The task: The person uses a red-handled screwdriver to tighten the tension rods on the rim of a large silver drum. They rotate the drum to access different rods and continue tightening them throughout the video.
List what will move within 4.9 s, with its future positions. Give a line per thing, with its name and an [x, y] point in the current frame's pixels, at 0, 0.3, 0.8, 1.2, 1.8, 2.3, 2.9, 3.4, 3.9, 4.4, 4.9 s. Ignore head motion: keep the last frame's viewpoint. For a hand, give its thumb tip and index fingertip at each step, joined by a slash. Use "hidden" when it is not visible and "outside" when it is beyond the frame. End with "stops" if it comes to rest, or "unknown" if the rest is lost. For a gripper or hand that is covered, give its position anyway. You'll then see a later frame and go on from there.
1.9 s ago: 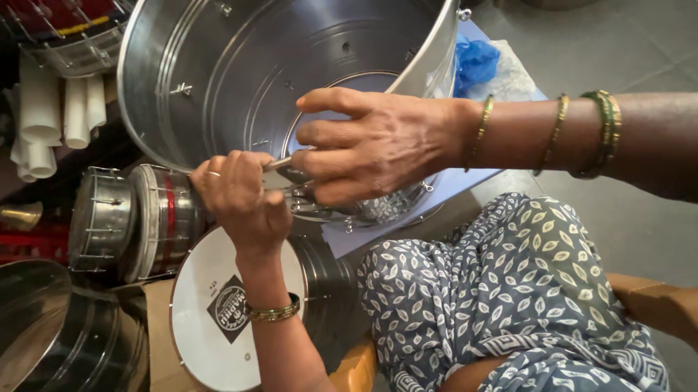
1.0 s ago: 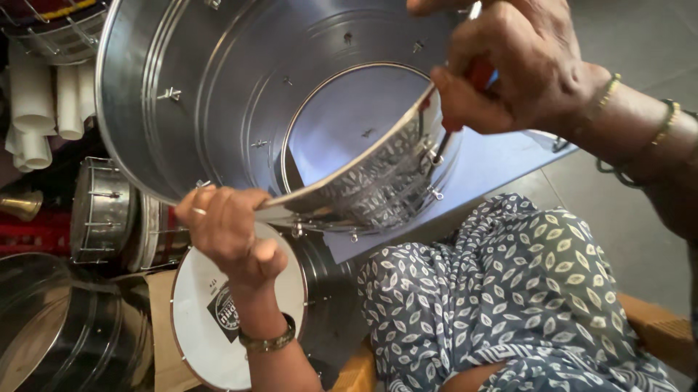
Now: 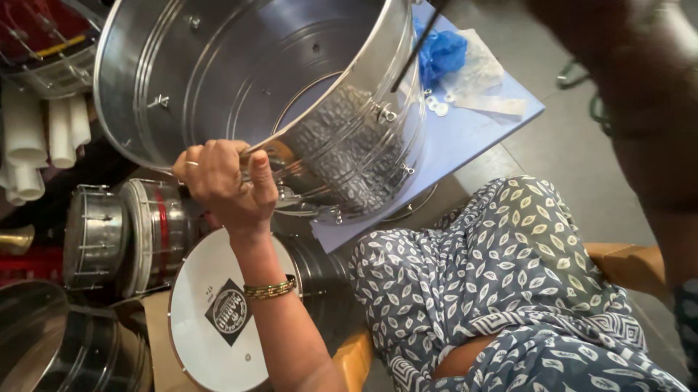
large silver drum shell: [267, 93] [270, 94] [260, 73] [258, 67] [254, 76] [238, 106] [252, 111] [250, 108] [247, 108] [247, 96] [247, 96]
red-handled screwdriver: [428, 30] [594, 61] outside outside outside [535, 82] [390, 130] [367, 133] [345, 136] [369, 135] [342, 160]
left hand: [259, 152]/[248, 163] [259, 144]/[250, 162] [406, 12]/[371, 15] outside outside/[371, 7] [309, 117]/[267, 153] [307, 113]/[270, 149] [302, 112]/[270, 145] [294, 118]/[270, 134] [362, 194]/[358, 187] [324, 185]/[310, 177]
right hand: [477, 9]/[482, 7] [649, 18]/[640, 20] outside outside outside [588, 24]/outside [412, 99]/[420, 77] [323, 179]/[311, 170] [333, 161]/[322, 154] [397, 101]/[395, 113] [344, 184]/[341, 169]

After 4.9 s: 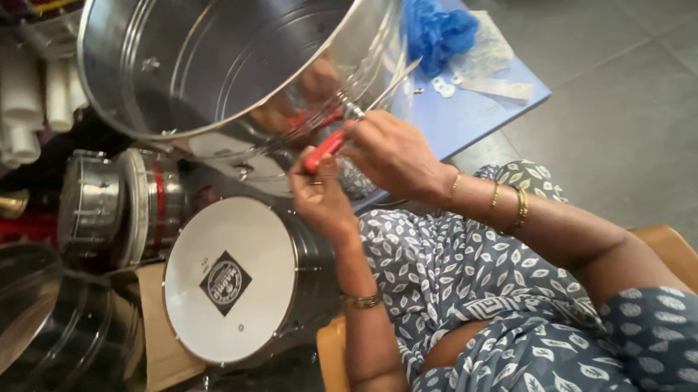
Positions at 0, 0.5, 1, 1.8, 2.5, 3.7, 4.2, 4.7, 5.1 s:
large silver drum shell: [251, 71] [251, 71] [251, 71] [251, 71] [259, 45] [246, 71] [252, 76] [251, 79] [255, 83]
red-handled screwdriver: [347, 131] [375, 95] [340, 124] [383, 116] hidden [373, 125] [369, 121] [373, 96] [366, 97]
left hand: [328, 156]/[314, 148] [366, 159]/[368, 153] [345, 158]/[354, 149] [232, 145]/[242, 153] [264, 132]/[245, 143] [314, 180]/[263, 105] [340, 122]/[271, 99] [387, 84]/[317, 55] [387, 116]/[325, 46]
right hand: [348, 154]/[346, 138] [379, 90]/[390, 54] [367, 164]/[370, 157] [304, 162]/[290, 148] [334, 131]/[323, 110] [392, 122]/[401, 101] [392, 130]/[394, 114] [372, 165]/[367, 154] [386, 132]/[376, 123]

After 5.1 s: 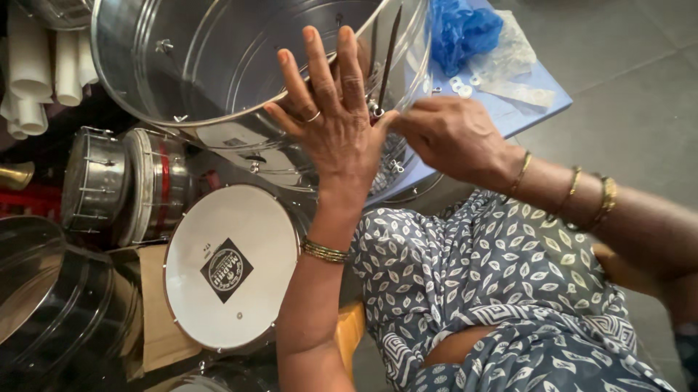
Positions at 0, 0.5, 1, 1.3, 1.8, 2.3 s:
red-handled screwdriver: [382, 93] [379, 112] [372, 127] [369, 120] [372, 85] [385, 83]
left hand: [403, 113]/[344, 36] [413, 147]/[391, 135] [368, 160]/[352, 148] [363, 144]/[345, 127] [389, 125]/[367, 72] [379, 122]/[374, 62]
right hand: [400, 130]/[390, 121] [398, 59]/[382, 58] [418, 86]/[425, 76] [426, 123]/[419, 101] [382, 182]/[380, 149] [385, 162]/[379, 140]

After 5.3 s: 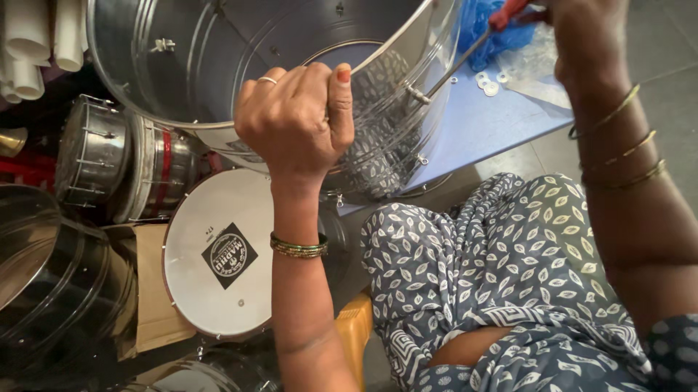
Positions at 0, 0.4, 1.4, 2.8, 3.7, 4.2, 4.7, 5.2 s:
large silver drum shell: [284, 65] [295, 59] [308, 36] [299, 72] [297, 73] [288, 73] [297, 54] [290, 47]
red-handled screwdriver: hidden [447, 116] [379, 171] [476, 34] [381, 169] [384, 167] [353, 86] [442, 50]
left hand: [341, 60]/[325, 102] [355, 69]/[327, 94] [362, 82]/[322, 93] [340, 115]/[334, 71] [370, 152]/[332, 60] [389, 154]/[337, 72] [339, 113]/[320, 74] [372, 136]/[327, 92]

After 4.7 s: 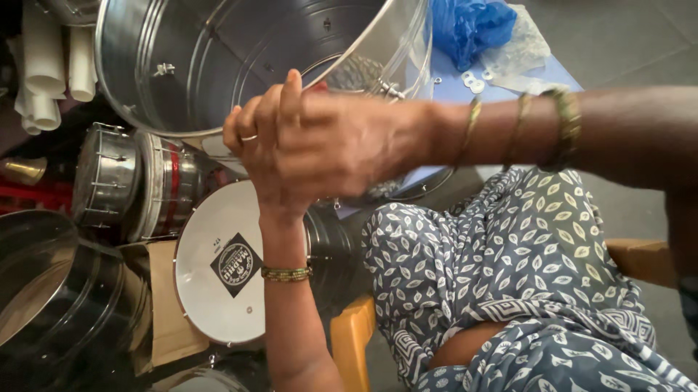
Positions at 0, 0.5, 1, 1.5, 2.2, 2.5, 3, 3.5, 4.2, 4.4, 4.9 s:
large silver drum shell: [273, 65] [265, 70] [265, 77] [265, 90] [266, 93] [263, 95] [268, 89] [269, 76] [267, 54] [287, 41] [298, 39]
red-handled screwdriver: [322, 89] [405, 51] [462, 62] [459, 78] [423, 141] [412, 154] [402, 154] [456, 164] [503, 160] [488, 164] [490, 160]
left hand: [320, 117]/[295, 82] [349, 136]/[301, 98] [351, 125]/[306, 97] [318, 142]/[266, 134] [327, 132]/[269, 137] [327, 129]/[271, 137] [330, 125]/[269, 132] [322, 116]/[266, 123] outside outside outside
right hand: [317, 174]/[312, 166] [399, 30]/[396, 5] [488, 20]/[489, 32] [455, 87]/[475, 60] [423, 151]/[420, 160] [411, 163]/[404, 177] [403, 165]/[390, 181] [442, 175]/[440, 185] [489, 169]/[485, 186] [477, 174]/[471, 188] [476, 171]/[472, 184]

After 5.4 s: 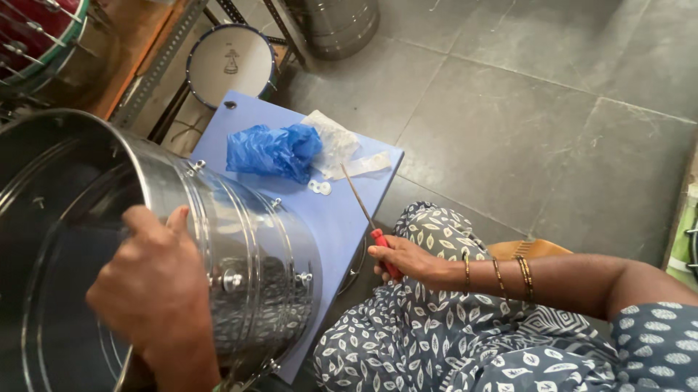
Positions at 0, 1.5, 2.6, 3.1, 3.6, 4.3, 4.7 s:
large silver drum shell: [142, 250] [140, 328] [142, 381] outside outside stops
red-handled screwdriver: [375, 231] [386, 222] [260, 226] [227, 270] [251, 248] [253, 322] outside
left hand: [182, 211]/[148, 239] [236, 331]/[243, 300] [95, 385]/[76, 389] [102, 383]/[90, 383] outside [255, 346]/[261, 326] outside
right hand: [371, 248]/[377, 258] [387, 237]/[392, 247] [281, 239]/[263, 226] [224, 279]/[222, 264] [268, 233]/[259, 227] [266, 351]/[271, 337] outside

